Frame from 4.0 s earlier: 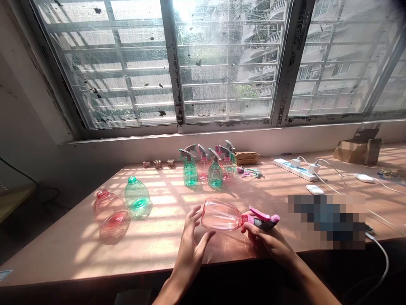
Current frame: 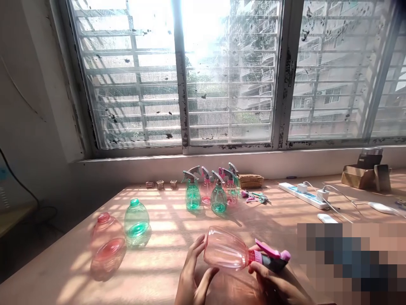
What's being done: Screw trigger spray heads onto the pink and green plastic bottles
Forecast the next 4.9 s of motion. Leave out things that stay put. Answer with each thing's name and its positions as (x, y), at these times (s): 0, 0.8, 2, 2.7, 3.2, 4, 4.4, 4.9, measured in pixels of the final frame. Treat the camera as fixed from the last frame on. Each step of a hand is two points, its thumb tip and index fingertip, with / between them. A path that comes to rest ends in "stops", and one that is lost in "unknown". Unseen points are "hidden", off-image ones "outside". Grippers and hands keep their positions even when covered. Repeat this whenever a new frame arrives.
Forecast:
left hand: (211, 263)/(208, 243) (218, 264)/(211, 244) (214, 262)/(209, 239) (218, 266)/(210, 239) (219, 267)/(212, 238) (213, 257)/(211, 240) (216, 261)/(211, 240) (218, 263)/(210, 240)

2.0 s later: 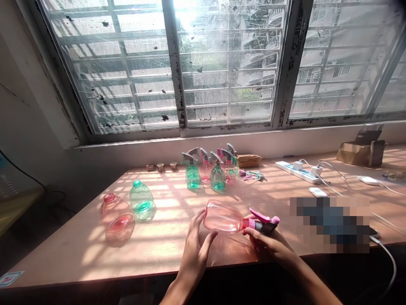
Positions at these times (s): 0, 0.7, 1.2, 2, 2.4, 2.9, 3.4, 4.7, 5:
left hand: (212, 230)/(208, 212) (216, 233)/(208, 213) (216, 234)/(210, 212) (211, 226)/(209, 214) (214, 230)/(209, 213) (216, 230)/(208, 213) (217, 233)/(209, 214) (213, 229)/(208, 214) (218, 236)/(209, 212)

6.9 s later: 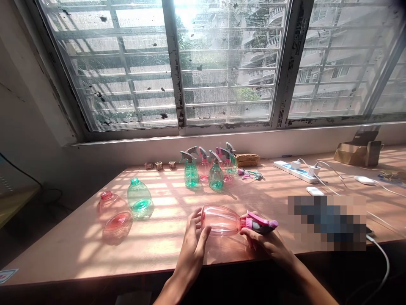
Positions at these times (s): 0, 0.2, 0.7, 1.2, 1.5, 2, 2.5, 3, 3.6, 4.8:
left hand: (206, 225)/(206, 212) (210, 231)/(208, 212) (210, 228)/(208, 214) (211, 228)/(208, 213) (213, 229)/(208, 212) (213, 230)/(206, 212) (214, 231)/(208, 213) (215, 233)/(208, 213) (215, 232)/(208, 213) (207, 224)/(208, 217)
right hand: (242, 228)/(242, 225) (247, 222)/(245, 220) (246, 223)/(244, 220) (243, 226)/(244, 227) (241, 227)/(243, 224) (243, 226)/(242, 222) (244, 226)/(245, 226) (245, 225)/(247, 227) (243, 227)/(245, 225) (243, 231)/(244, 235)

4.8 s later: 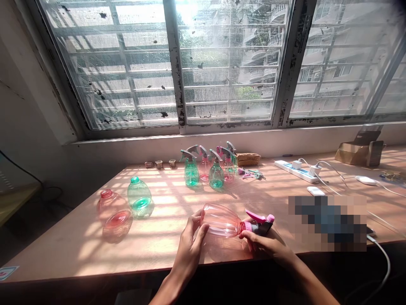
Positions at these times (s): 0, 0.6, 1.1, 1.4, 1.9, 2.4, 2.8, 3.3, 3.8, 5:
pink translucent plastic bottle: (221, 221) (226, 220) (226, 219) (220, 222) (225, 231) (220, 233) (220, 235) (220, 217) (202, 181) (203, 177)
pink and grey trigger spray head: (261, 225) (266, 215) (267, 217) (261, 233) (264, 221) (262, 226) (261, 231) (241, 192) (201, 159) (202, 157)
green translucent plastic bottle: (139, 196) (139, 196) (139, 196) (139, 196) (139, 196) (139, 196) (139, 196) (139, 196) (139, 196) (164, 216)
green and grey trigger spray head: (256, 174) (256, 174) (256, 174) (256, 174) (256, 174) (256, 174) (256, 174) (256, 174) (256, 174) (254, 188)
left hand: (207, 223)/(208, 215) (211, 230)/(212, 219) (216, 233)/(210, 214) (204, 221)/(205, 220) (215, 240)/(206, 208) (213, 229)/(206, 212) (219, 241)/(207, 215) (225, 245)/(202, 207) (227, 258)/(218, 216) (176, 211)/(163, 189)
right hand: (243, 230)/(244, 234) (249, 217)/(250, 232) (249, 219)/(248, 230) (241, 234)/(240, 229) (250, 225)/(249, 236) unknown

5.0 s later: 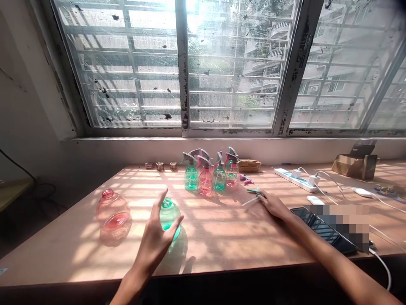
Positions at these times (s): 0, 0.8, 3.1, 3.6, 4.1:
green translucent plastic bottle: (169, 219) (212, 228) (227, 229) stops
green and grey trigger spray head: (258, 194) (286, 189) (259, 217) stops
left hand: (180, 214)/(168, 191) (202, 243)/(207, 215) unknown
right hand: (258, 196)/(255, 194) (277, 206)/(276, 193) (246, 229)/(247, 221) stops

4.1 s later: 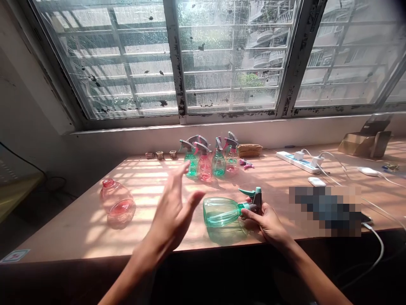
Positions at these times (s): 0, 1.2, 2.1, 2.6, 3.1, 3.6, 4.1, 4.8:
green and grey trigger spray head: (254, 200) (260, 201) (261, 203) (261, 206) (259, 207) (260, 208) (258, 210) (255, 213)
left hand: (202, 195)/(193, 174) (218, 225)/(207, 196) (219, 231)/(209, 197) (215, 222)/(210, 198) (214, 219)/(209, 197) (210, 214)/(209, 205) (207, 211)/(207, 205) (207, 210)/(208, 207)
right hand: (242, 210)/(244, 203) (245, 208)/(248, 208) (246, 210)/(247, 208) (244, 212)/(245, 209) (242, 213)/(243, 210) (242, 212)/(241, 210) (240, 215)/(240, 212) (239, 218)/(241, 215)

